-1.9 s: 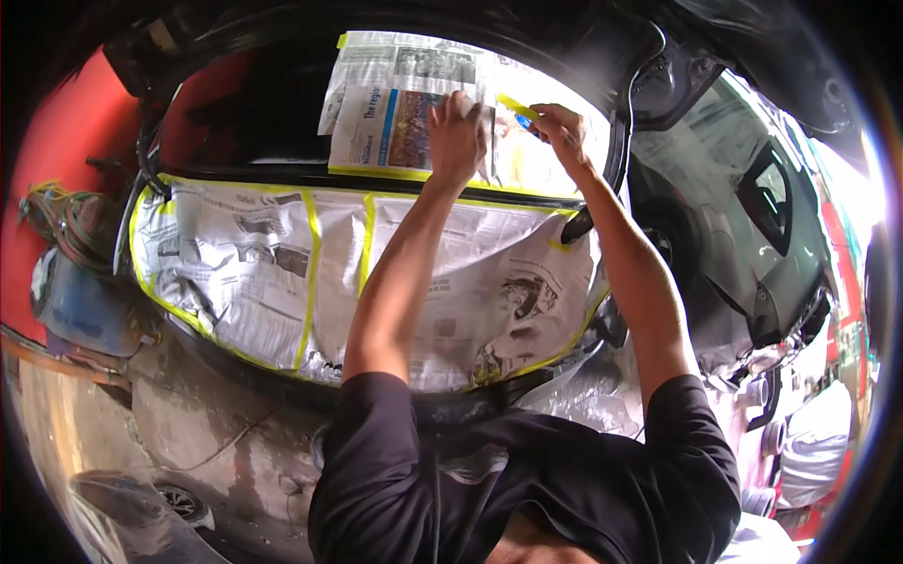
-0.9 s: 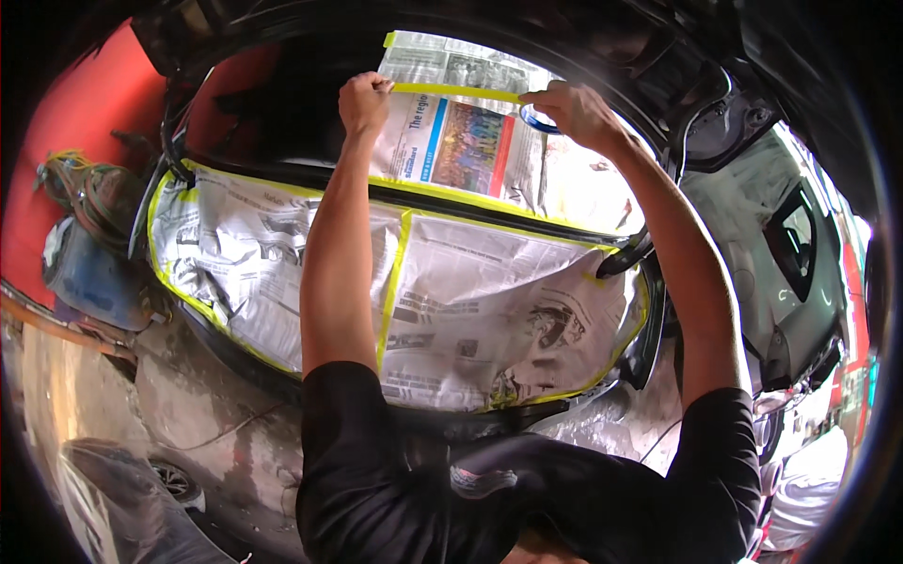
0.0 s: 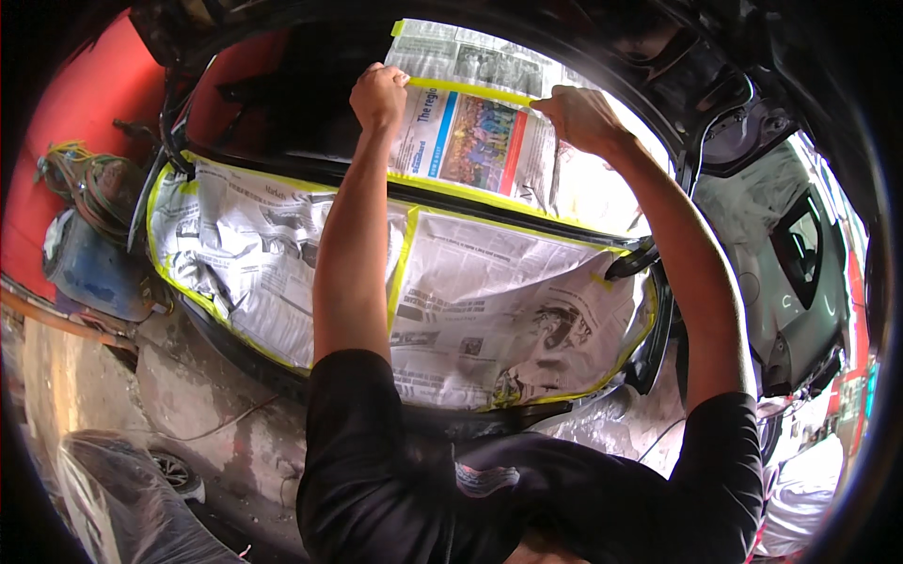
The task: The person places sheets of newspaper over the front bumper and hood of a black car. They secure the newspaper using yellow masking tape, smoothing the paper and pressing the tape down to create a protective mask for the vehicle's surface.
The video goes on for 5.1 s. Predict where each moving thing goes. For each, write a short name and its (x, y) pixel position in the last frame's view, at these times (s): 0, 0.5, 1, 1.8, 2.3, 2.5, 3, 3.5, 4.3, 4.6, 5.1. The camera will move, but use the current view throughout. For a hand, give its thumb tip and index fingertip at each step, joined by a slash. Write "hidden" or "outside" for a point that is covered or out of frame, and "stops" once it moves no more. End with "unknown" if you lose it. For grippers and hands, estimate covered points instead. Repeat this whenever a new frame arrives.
yellow masking tape roll with blue core: hidden hidden hidden (580, 130) (580, 128) (581, 128) (630, 147) hidden hidden hidden hidden
left hand: (404, 75)/(400, 76) (402, 74)/(400, 76) (415, 88)/(410, 84) (435, 92)/(419, 88) (468, 110)/(460, 91) (496, 123)/(485, 97) (492, 127)/(492, 105) (548, 147)/(545, 122) (548, 163)/(556, 136) (555, 161)/(562, 131) (575, 161)/(568, 137)
right hand: (558, 108)/(541, 107) (559, 111)/(541, 109) (552, 110)/(536, 105) (556, 111)/(544, 110) (550, 115)/(539, 114) (558, 116)/(547, 110) (621, 137)/(604, 130) (619, 141)/(601, 136) (605, 161)/(588, 144) (613, 153)/(601, 144) (614, 158)/(617, 157)

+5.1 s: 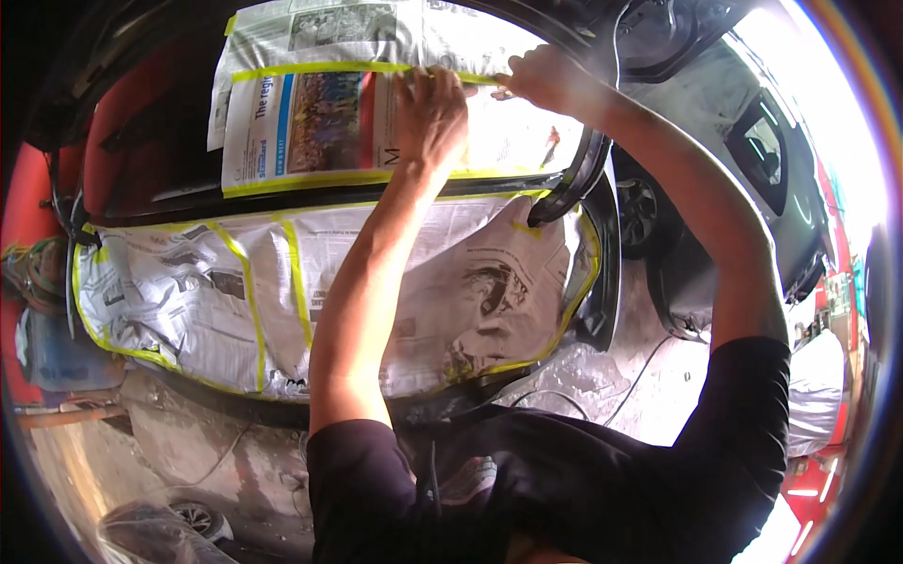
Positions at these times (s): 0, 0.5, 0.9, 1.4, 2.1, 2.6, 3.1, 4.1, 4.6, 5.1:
yellow masking tape roll with blue core: hidden (527, 109) (528, 109) (608, 115) hidden hidden (655, 226) (625, 318) (618, 340) (606, 381)
left hand: (464, 102)/(451, 76) (501, 112)/(490, 75) (500, 113)/(492, 75) (501, 112)/(494, 79) (525, 132)/(526, 99) (555, 120)/(566, 104) (547, 124)/(559, 110) (535, 141)/(544, 111) (402, 98)/(387, 59) (311, 91)/(294, 58)
right hand: (515, 86)/(519, 85) (649, 92)/(631, 69) (557, 135)/(548, 113) (612, 106)/(602, 90) (583, 114)/(587, 114) (616, 127)/(614, 123) (663, 214)/(656, 197) (639, 313)/(642, 290) (639, 336)/(644, 314) (631, 379)/(630, 359)

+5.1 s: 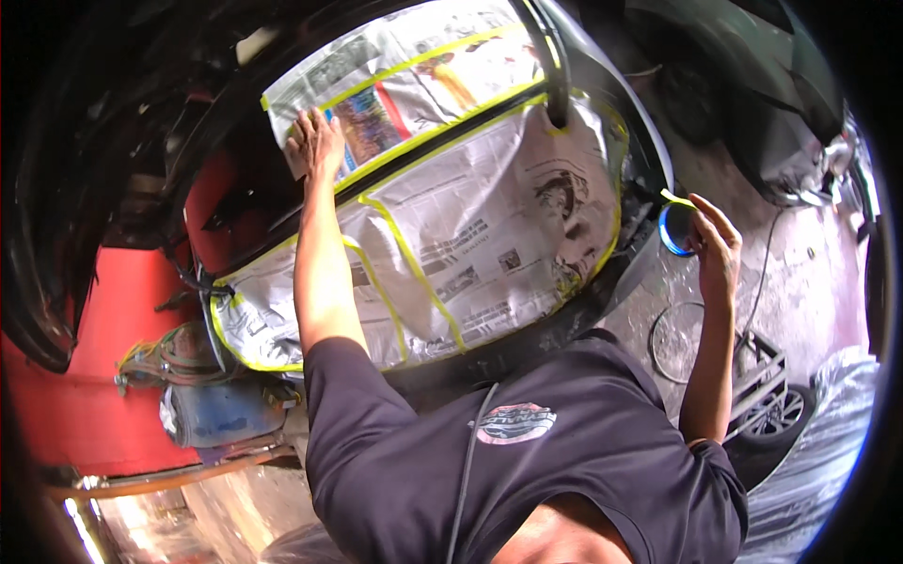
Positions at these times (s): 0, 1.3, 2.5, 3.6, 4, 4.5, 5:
yellow masking tape roll with blue core: (680, 228) (704, 270) (645, 110) outside outside hidden hidden
left hand: (354, 114)/(329, 100) (618, 111)/(617, 101) (634, 58)/(631, 48) outside outside outside outside
right hand: (702, 218)/(695, 201) (704, 262)/(695, 249) (641, 84)/(634, 92) (617, 19)/(614, 17) outside outside outside

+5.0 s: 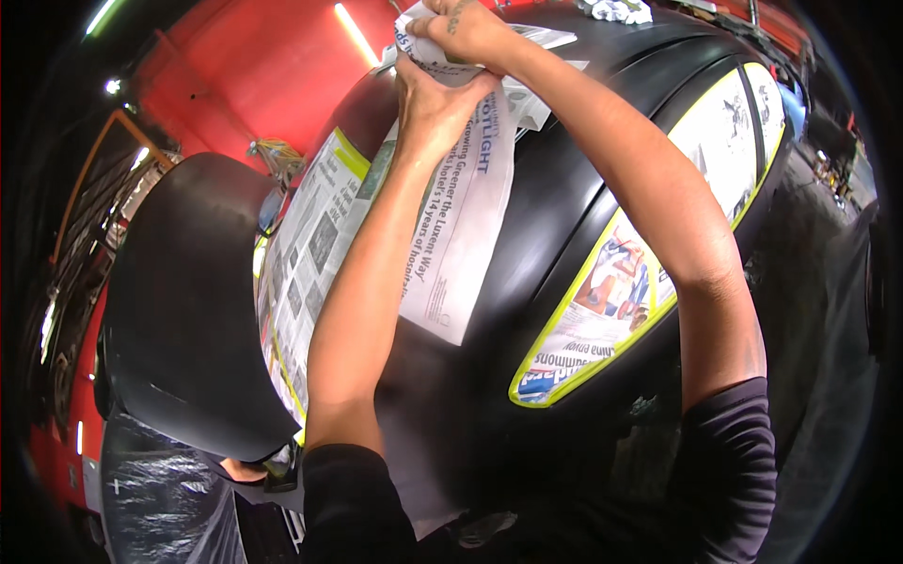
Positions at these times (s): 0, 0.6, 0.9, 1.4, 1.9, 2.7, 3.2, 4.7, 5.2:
yellow masking tape roll with blue core: hidden (487, 81) (420, 3) hidden hidden hidden outside (624, 500) (532, 427)
large Showbiz newspaper sheet: (451, 204) (342, 216) (288, 224) (158, 298) (148, 513) outside outside outside (406, 523)
left hand: (491, 74)/(419, 57) (227, 119)/(230, 114) (154, 137)/(156, 131) (53, 294)/(47, 250) unknown
right hand: (414, 22)/(411, 26) (476, 117)/(466, 113) (391, 63)/(385, 46) unknown

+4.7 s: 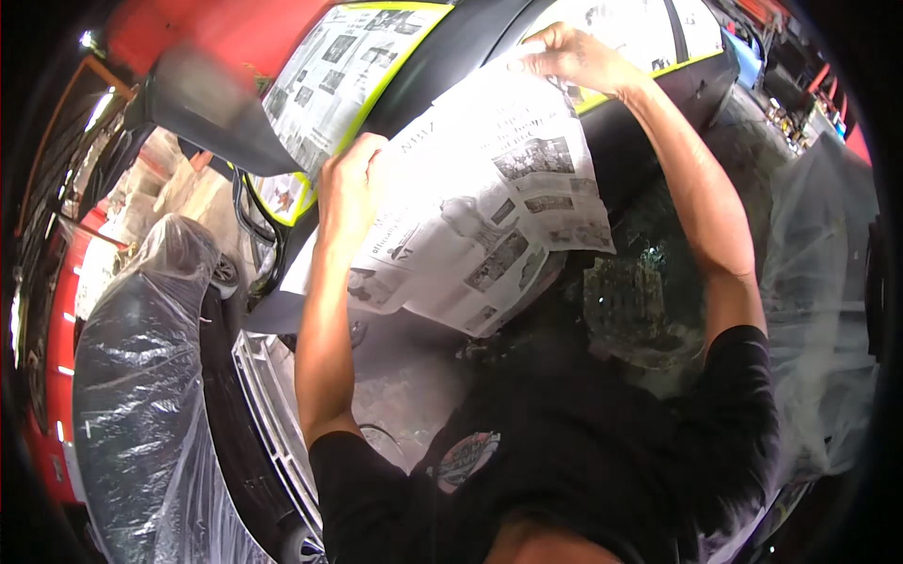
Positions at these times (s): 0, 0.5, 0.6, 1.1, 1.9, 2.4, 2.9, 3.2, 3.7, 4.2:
yellow masking tape roll with blue core: (584, 96) (507, 129) hidden hidden hidden hidden hidden hidden hidden hidden
large Showbiz newspaper sheet: (459, 219) (410, 242) (400, 246) (381, 237) (378, 244) (386, 234) (394, 224) (401, 228) stops
smaller torn newspaper page: hidden hidden hidden (444, 161) (438, 164) (448, 160) (443, 141) (454, 134) (458, 139) (474, 139)
left hand: (386, 151)/(383, 145) (332, 195)/(336, 191) (324, 196)/(325, 192) (373, 195)/(357, 176) (373, 191)/(353, 171) (387, 205)/(366, 184) (412, 215)/(390, 193) (396, 212)/(379, 187) (394, 211)/(378, 188) (431, 220)/(390, 203)
right hand: (517, 67)/(522, 73) (444, 111)/(445, 117) (430, 119)/(434, 126) (401, 111)/(413, 109) (440, 127)/(446, 135) (455, 148)/(461, 147) (433, 109)/(444, 107) (444, 106)/(448, 104) (464, 103)/(465, 103) (475, 120)/(488, 124)

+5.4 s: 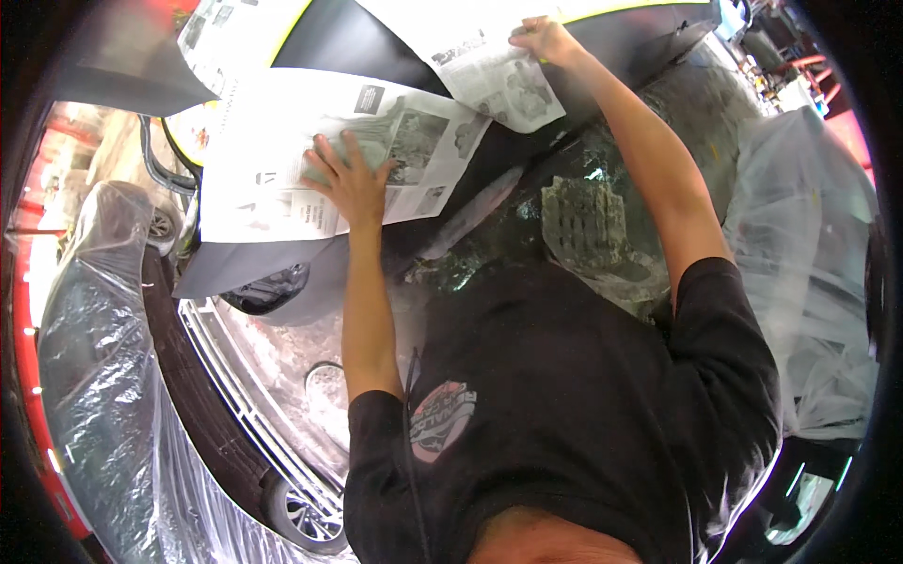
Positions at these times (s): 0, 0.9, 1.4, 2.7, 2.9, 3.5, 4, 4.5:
yellow masking tape roll with blue core: hidden (635, 74) hidden (195, 285) (175, 313) (148, 305) (130, 249) (133, 206)
large Showbiz newspaper sheet: (339, 152) (335, 158) (350, 132) (294, 117) (282, 100) stops
smaller torn newspaper page: (473, 54) (602, 106) (449, 174) (210, 330) (195, 354) (153, 345) (127, 275) (134, 229)
left hand: (391, 159)/(347, 131) (280, 144)/(226, 134) (232, 114)/(231, 115) (211, 149)/(214, 136) (183, 275)/(194, 261) (113, 338)/(118, 326) (108, 285)/(125, 283) (132, 225)/(144, 222)
right hand: (511, 43)/(518, 42) (640, 91)/(635, 90) (484, 159)/(474, 152) (210, 339)/(216, 320) (188, 328)/(178, 316) (150, 324)/(153, 320) (130, 263)/(129, 256) (135, 225)/(128, 221)

